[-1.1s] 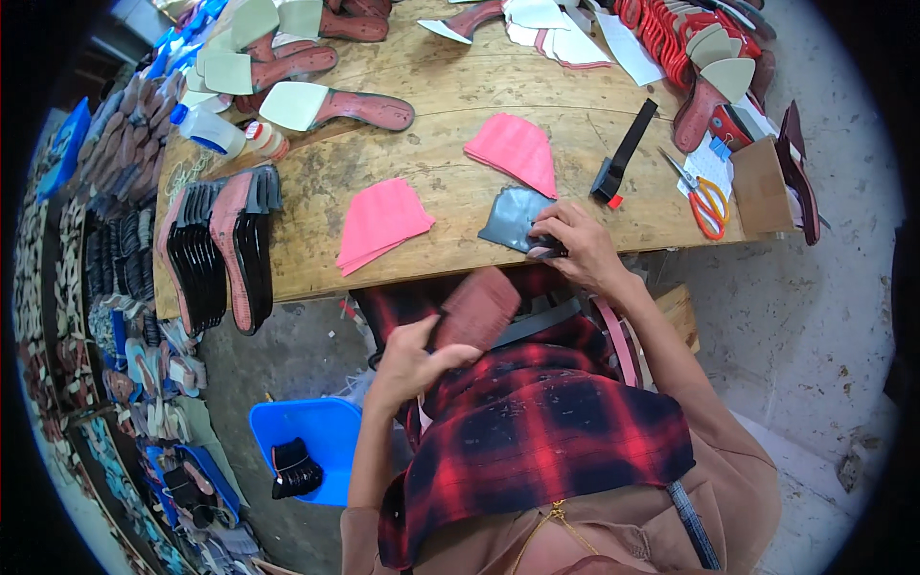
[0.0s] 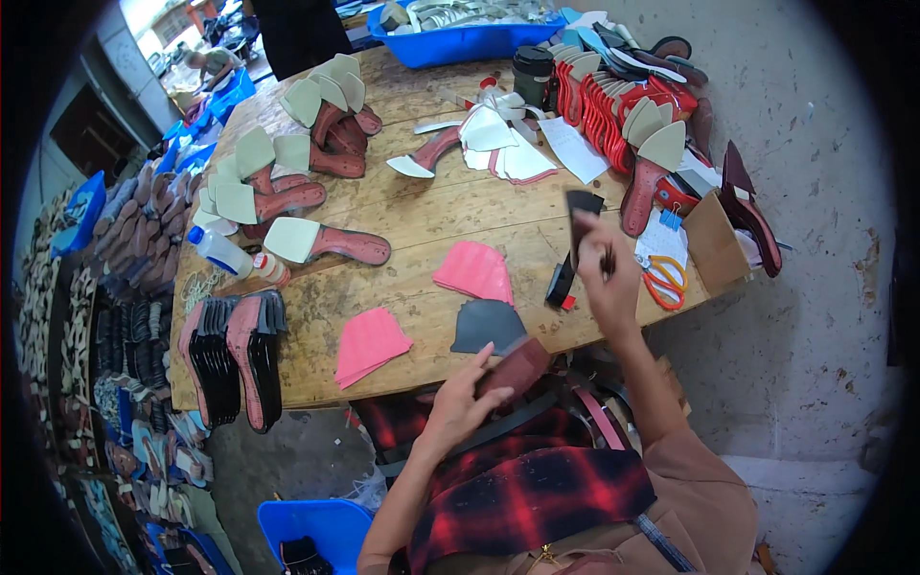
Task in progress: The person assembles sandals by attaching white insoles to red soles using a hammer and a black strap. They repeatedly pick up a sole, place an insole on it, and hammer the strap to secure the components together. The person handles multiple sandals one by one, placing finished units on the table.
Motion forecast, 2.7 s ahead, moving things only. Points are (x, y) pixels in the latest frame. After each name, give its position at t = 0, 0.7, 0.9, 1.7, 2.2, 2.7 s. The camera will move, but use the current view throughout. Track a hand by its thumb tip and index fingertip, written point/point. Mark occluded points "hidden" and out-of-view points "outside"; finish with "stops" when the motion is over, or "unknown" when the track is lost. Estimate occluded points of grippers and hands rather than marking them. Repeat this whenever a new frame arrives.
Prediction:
red sandal sole: (513, 371) (397, 383) (470, 381) (471, 385) (490, 381) (507, 419)
dark grey lining piece: (582, 216) (478, 346) (449, 338) (450, 349) (477, 352) hidden
small black thread snips: (607, 262) (534, 326) (519, 326) (516, 334) (604, 314) (568, 363)
left hand: (507, 393)/(496, 372) (393, 387)/(397, 367) (466, 398)/(469, 389) (468, 384)/(458, 363) (458, 433)/(447, 408) (458, 422)/(469, 411)
right hand: (578, 253)/(584, 246) (510, 326)/(503, 334) (501, 328)/(498, 344) (495, 335)/(492, 347) (588, 290)/(574, 289) (566, 379)/(548, 377)

